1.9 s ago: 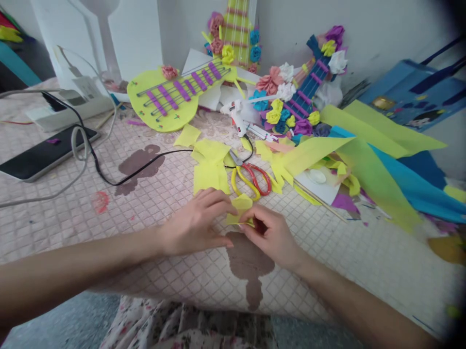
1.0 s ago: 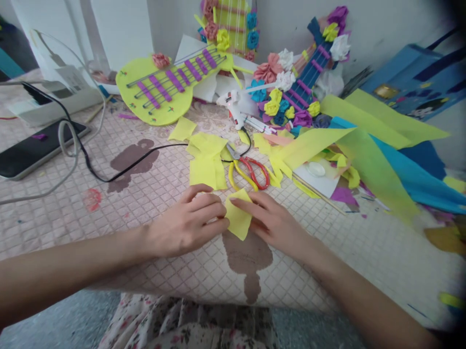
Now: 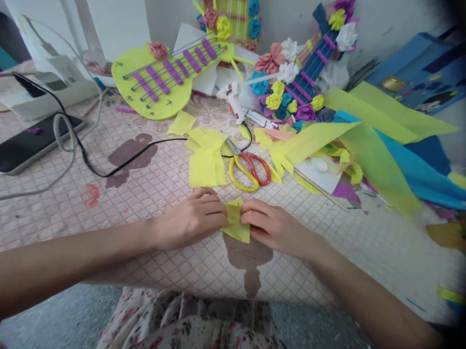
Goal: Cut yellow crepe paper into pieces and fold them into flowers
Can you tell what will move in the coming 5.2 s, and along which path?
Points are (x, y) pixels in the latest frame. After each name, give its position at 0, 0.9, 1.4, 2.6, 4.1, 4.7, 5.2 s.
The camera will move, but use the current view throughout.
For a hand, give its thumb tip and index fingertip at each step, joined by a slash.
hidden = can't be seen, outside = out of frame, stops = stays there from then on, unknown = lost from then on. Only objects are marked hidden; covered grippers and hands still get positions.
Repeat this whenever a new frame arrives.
left hand: (224, 223)/(224, 230) (225, 223)/(225, 227) (228, 224)/(228, 227) (233, 229)/(229, 232) (236, 230)/(231, 235) (224, 216)/(227, 224) (227, 226)/(228, 232)
right hand: (248, 226)/(240, 228) (248, 230)/(250, 235) (248, 227)/(249, 232) (243, 230)/(247, 235) (246, 233)/(245, 233) stops

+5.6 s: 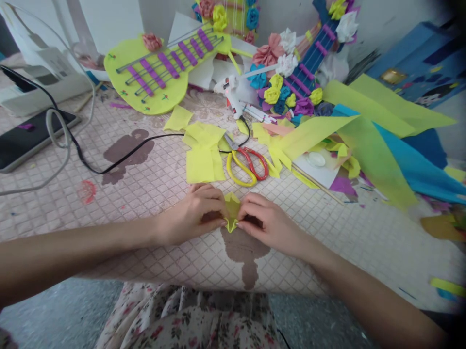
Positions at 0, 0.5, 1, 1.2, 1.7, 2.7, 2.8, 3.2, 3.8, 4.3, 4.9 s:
left hand: (225, 220)/(226, 223) (225, 219)/(222, 222) (225, 219)/(222, 222) (226, 218)/(223, 222) (225, 219)/(223, 223) (225, 218)/(224, 222) (225, 218)/(225, 222) (226, 217)/(225, 221) (226, 223)/(226, 223) (227, 243)/(226, 223) (224, 227)/(225, 227)
right hand: (240, 223)/(241, 226) (237, 223)/(241, 226) (238, 223)/(242, 227) (237, 223)/(241, 226) (238, 223)/(241, 226) (237, 222)/(241, 226) (237, 221)/(241, 226) (238, 222)/(239, 224) (238, 222)/(237, 226) (235, 233)/(237, 226) (240, 229)/(237, 224)

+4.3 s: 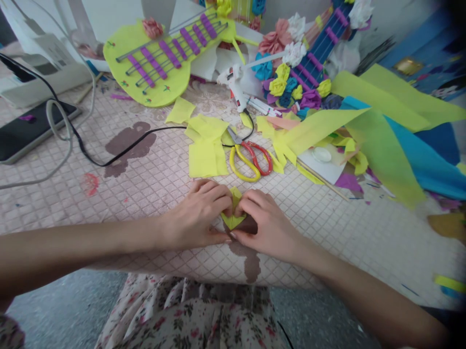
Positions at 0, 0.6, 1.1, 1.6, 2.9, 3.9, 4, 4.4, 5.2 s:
left hand: (230, 237)/(229, 217) (227, 221)/(227, 221) (226, 220)/(225, 224) (224, 226)/(224, 230) (228, 216)/(227, 219) (228, 213)/(229, 217) (228, 213)/(229, 217) (229, 217)/(228, 219) (231, 222)/(229, 218)
right hand: (237, 228)/(240, 221) (243, 224)/(240, 218) (242, 221)/(241, 224) (243, 228)/(240, 230) (241, 218)/(243, 222) (243, 218)/(243, 221) (242, 217)/(242, 220) (240, 219)/(239, 221) (238, 223)/(238, 221)

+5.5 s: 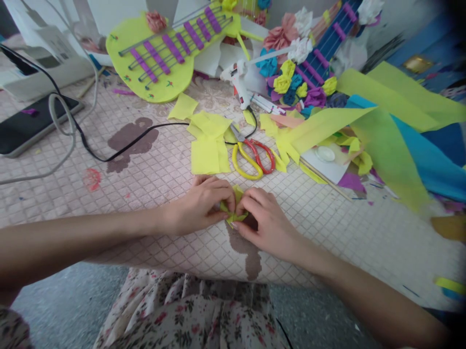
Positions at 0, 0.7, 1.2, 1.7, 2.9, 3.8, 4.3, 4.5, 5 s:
small yellow crepe paper square: (236, 207) (235, 207) (235, 207) (237, 206) (235, 206) (242, 190) (238, 200) stops
left hand: (230, 213)/(231, 214) (228, 212)/(231, 212) (228, 212)/(230, 216) (229, 209)/(230, 213) (227, 189)/(230, 188) (237, 200)/(237, 179) (230, 199)/(233, 181) (227, 211)/(234, 184) (226, 198)/(226, 181)
right hand: (239, 221)/(240, 218) (242, 215)/(241, 217) (241, 215)/(239, 217) (234, 220)/(238, 216) (252, 193)/(250, 194) (253, 184)/(261, 184) (252, 191)/(256, 188) (253, 190)/(259, 188) (252, 195)/(258, 194)

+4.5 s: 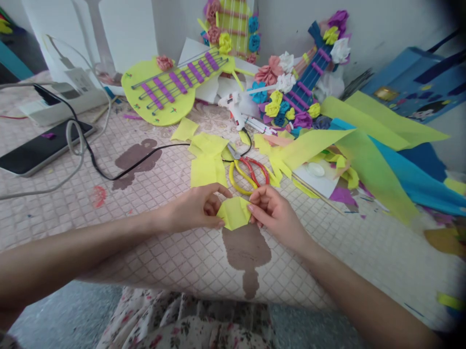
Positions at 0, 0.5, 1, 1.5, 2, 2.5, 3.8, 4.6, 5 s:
left hand: (225, 226)/(231, 199) (224, 213)/(223, 197) (222, 215)/(227, 197) (223, 220)/(222, 224) (224, 216)/(223, 220) (222, 214)/(222, 217) stops
right hand: (249, 206)/(254, 203) (248, 211)/(253, 209) (249, 214)/(253, 210) (253, 218)/(250, 218) (248, 220)/(243, 222) (247, 219)/(246, 222) (249, 216)/(249, 219) stops

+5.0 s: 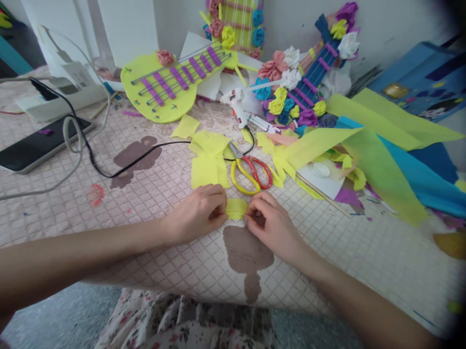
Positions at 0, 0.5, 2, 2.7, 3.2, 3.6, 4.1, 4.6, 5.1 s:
small yellow crepe paper square: (237, 209) (237, 209) (237, 210) (238, 199) (237, 212) (232, 221) (236, 201) (240, 206) (242, 206)
left hand: (223, 213)/(220, 217) (227, 213)/(229, 216) (232, 204)/(233, 195) (242, 201)/(235, 201) (248, 196)/(240, 202) (247, 206)/(238, 205) (238, 189)/(229, 188) (231, 205)/(227, 184) (227, 214)/(233, 210)
right hand: (251, 216)/(252, 219) (252, 215)/(248, 218) (254, 215)/(253, 208) (253, 205)/(257, 193) (247, 212)/(246, 190) (244, 220)/(240, 191) (238, 221)/(239, 194) (253, 216)/(249, 198) (258, 212)/(257, 195)

